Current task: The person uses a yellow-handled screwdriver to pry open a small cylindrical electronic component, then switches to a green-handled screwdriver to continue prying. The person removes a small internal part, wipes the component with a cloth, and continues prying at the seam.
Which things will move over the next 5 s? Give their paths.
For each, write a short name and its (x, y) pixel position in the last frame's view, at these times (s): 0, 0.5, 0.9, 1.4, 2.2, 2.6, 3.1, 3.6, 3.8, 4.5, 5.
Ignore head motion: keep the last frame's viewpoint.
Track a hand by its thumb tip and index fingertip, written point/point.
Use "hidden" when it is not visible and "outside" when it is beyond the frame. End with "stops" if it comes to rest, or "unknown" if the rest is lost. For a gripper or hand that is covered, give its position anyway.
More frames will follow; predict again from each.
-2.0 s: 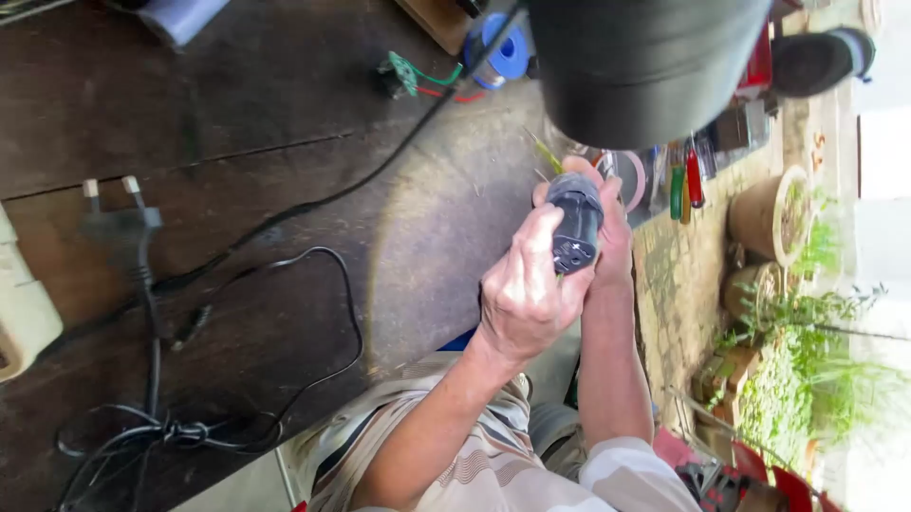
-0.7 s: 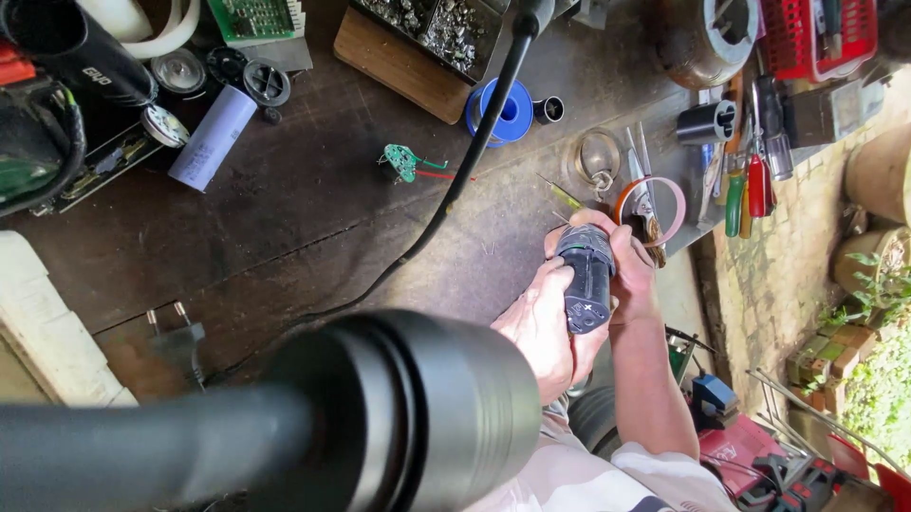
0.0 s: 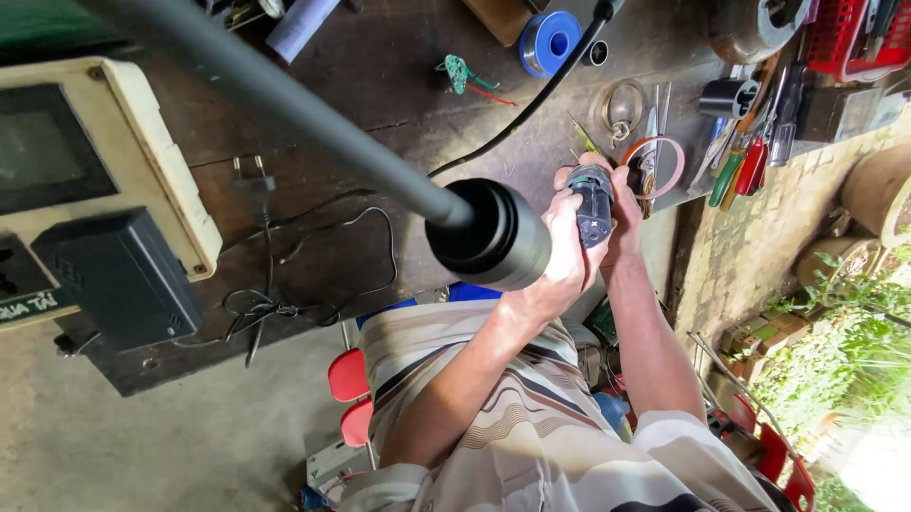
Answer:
dark cylindrical component: (589, 205) (585, 203) (583, 200) (587, 199) (581, 200) (556, 232) (540, 267) (542, 273) (556, 266) (544, 241) (527, 228)
left hand: (601, 213)/(571, 189) (590, 214)/(562, 178) (564, 213)/(539, 178) (579, 218)/(555, 178) (596, 221)/(578, 179) (565, 259)/(542, 212) (573, 280)/(538, 253) (518, 240)/(538, 239) (532, 238)/(539, 221) (538, 254)/(522, 213) (536, 240)/(521, 198)
right hand: (623, 170)/(571, 168) (621, 161)/(574, 164) (616, 161)/(576, 168) (618, 163)/(582, 168) (619, 176)/(582, 163) (590, 227)/(584, 205) (574, 262)/(565, 247) (525, 272)/(565, 230) (534, 245)/(567, 222) (564, 232)/(566, 203) (558, 252)/(542, 189)

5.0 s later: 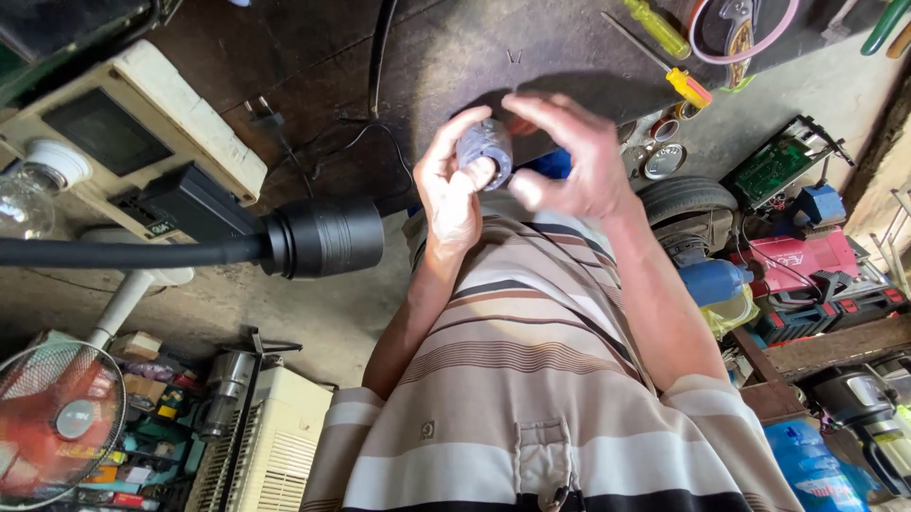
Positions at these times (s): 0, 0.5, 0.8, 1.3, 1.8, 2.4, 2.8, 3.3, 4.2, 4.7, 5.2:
dark cylindrical component: (484, 151) (476, 152) (486, 155) (494, 158) (501, 160) (501, 159) (498, 155) stops
yellow and red handled screwdriver: (672, 74) (672, 74) (672, 74) (672, 74) (672, 74) (672, 74) (672, 74) (678, 79) (644, 228) (624, 222) (622, 226)
small metal screw: (520, 55) (513, 56) (516, 91) (523, 152) (529, 153) hidden hidden hidden hidden hidden hidden
left hand: (488, 166)/(485, 115) (480, 163)/(484, 114) (501, 172)/(485, 112) (516, 175)/(498, 121) (524, 178)/(507, 125) (525, 173)/(507, 125) (513, 172)/(505, 124) (511, 172)/(503, 124) (512, 165)/(492, 119) (513, 167)/(495, 122) (522, 164)/(500, 121)
right hand: (515, 175)/(510, 100) (516, 64)/(514, 57) (528, 107)/(527, 110) (524, 162)/(523, 153) (522, 164)/(529, 152) (523, 156)/(524, 148) (533, 147)/(519, 144) (682, 83)/(702, 72) (661, 259)/(667, 241) (636, 253)/(640, 235) (629, 239)/(633, 241)

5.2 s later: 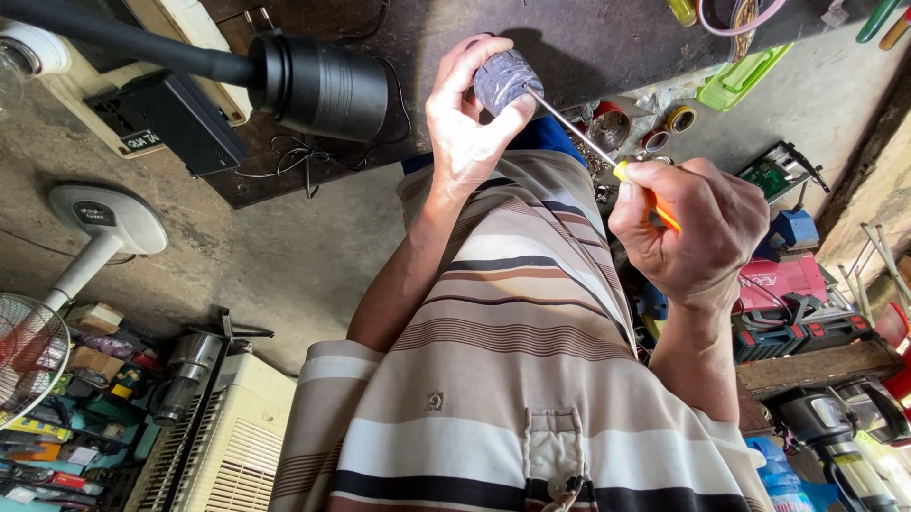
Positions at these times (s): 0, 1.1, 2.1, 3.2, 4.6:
yellow and red handled screwdriver: (623, 171) (638, 152) (621, 158) (620, 121) (590, 114)
left hand: (528, 99)/(511, 50) (536, 95)/(519, 47) (535, 93)/(522, 45) (525, 94)/(531, 59) (526, 90)/(513, 73)
right hand: (634, 166)/(638, 167) (642, 174)/(674, 150) (618, 172)/(639, 163) (590, 134)/(651, 113) (577, 134)/(618, 107)

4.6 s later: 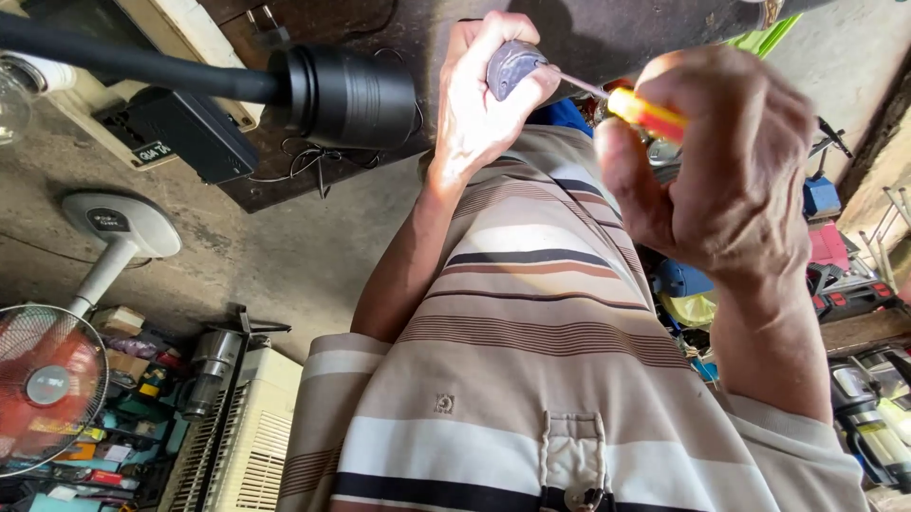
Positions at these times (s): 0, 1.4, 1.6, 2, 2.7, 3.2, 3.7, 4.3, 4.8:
dark cylindrical component: (515, 70) (512, 71) (511, 70) (513, 70) (515, 69) (492, 83) (465, 97) (491, 89) (515, 81)
yellow and red handled screwdriver: (623, 102) (610, 131) (622, 115) (619, 120) (626, 113) (762, 69) (566, 13) (592, 88) (602, 94)
left hand: (546, 76)/(532, 58) (546, 77)/(529, 56) (546, 73)/(529, 53) (547, 73)/(532, 51) (550, 71)/(536, 47) (524, 95)/(512, 55) (521, 136)/(457, 68) (536, 130)/(481, 53) (538, 113)/(518, 43)
right hand: (611, 125)/(655, 93) (612, 176)/(639, 135) (610, 133)/(654, 128) (605, 132)/(654, 127) (614, 150)/(682, 109) (817, 5)/(774, 24) outside (537, 74)/(535, 67) (546, 71)/(548, 63)

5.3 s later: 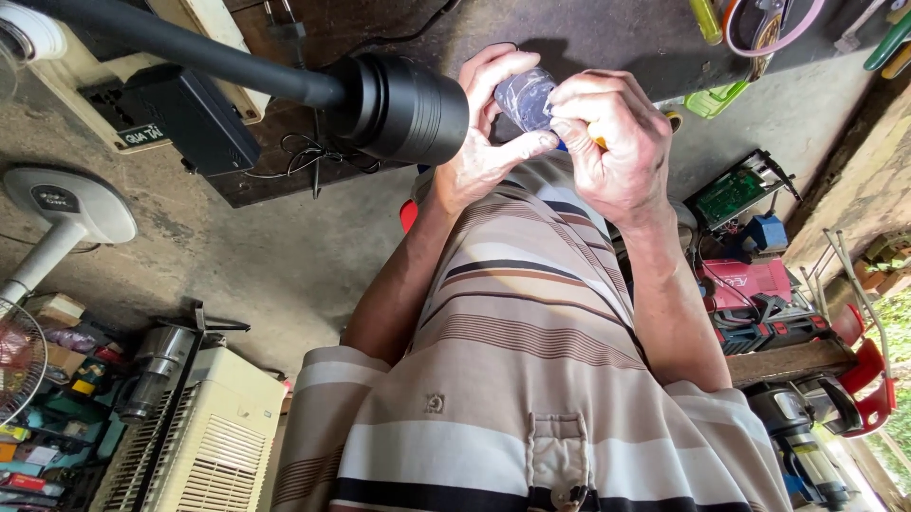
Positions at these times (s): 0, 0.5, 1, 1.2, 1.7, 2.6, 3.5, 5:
yellow and red handled screwdriver: (601, 141) (610, 144) (601, 144) (607, 126) (605, 118) (592, 131) (682, 124) (657, 190)
left hand: (554, 142)/(531, 63) (550, 135)/(530, 55) (543, 138)/(526, 62) (540, 140)/(523, 65) (549, 145)/(529, 67) (550, 142)/(533, 65) (539, 111)/(537, 70) (557, 107)/(542, 70)
right hand: (564, 110)/(564, 107) (581, 122)/(579, 115) (559, 126)/(563, 120) (552, 96)/(562, 90) (549, 94)/(562, 98) (552, 90)/(559, 100) (661, 106)/(651, 78) (681, 215)/(689, 211)

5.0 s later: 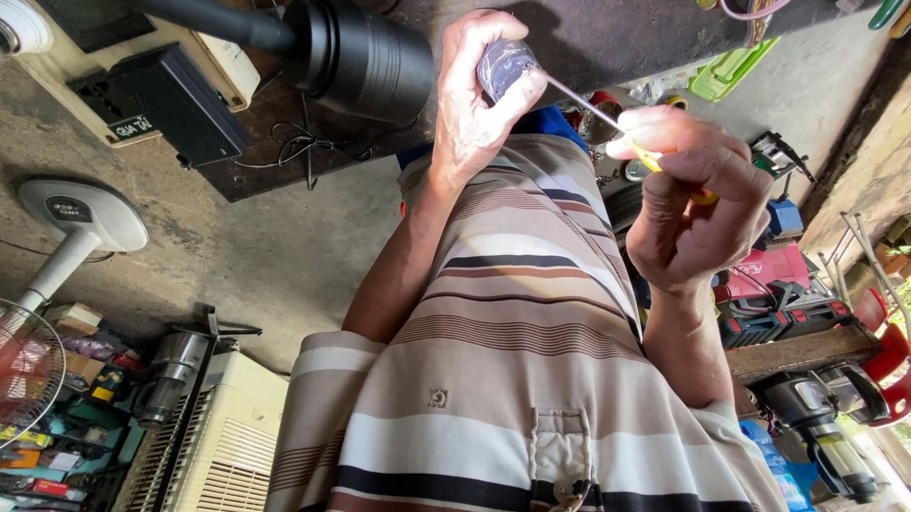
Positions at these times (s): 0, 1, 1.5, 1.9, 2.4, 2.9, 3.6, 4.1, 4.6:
dark cylindrical component: (507, 71) (509, 66) (519, 69) (522, 68) (521, 67) (525, 68) (523, 64) stops
yellow and red handled screwdriver: (638, 145) (615, 142) (648, 138) (646, 136) (654, 127) (652, 129) (670, 123) (665, 120) (660, 119)
left hand: (540, 76)/(523, 38) (539, 69)/(523, 31) (550, 70)/(534, 37) (554, 71)/(536, 39) (553, 71)/(536, 36) (555, 72)/(539, 37) (554, 70)/(542, 39) stops
right hand: (664, 169)/(673, 166) (606, 163)/(647, 164) (652, 147)/(675, 147) (668, 152)/(681, 151) (670, 145)/(693, 126) (661, 133)/(698, 133) (679, 146)/(706, 120) (677, 134)/(712, 122) (663, 124)/(692, 114)

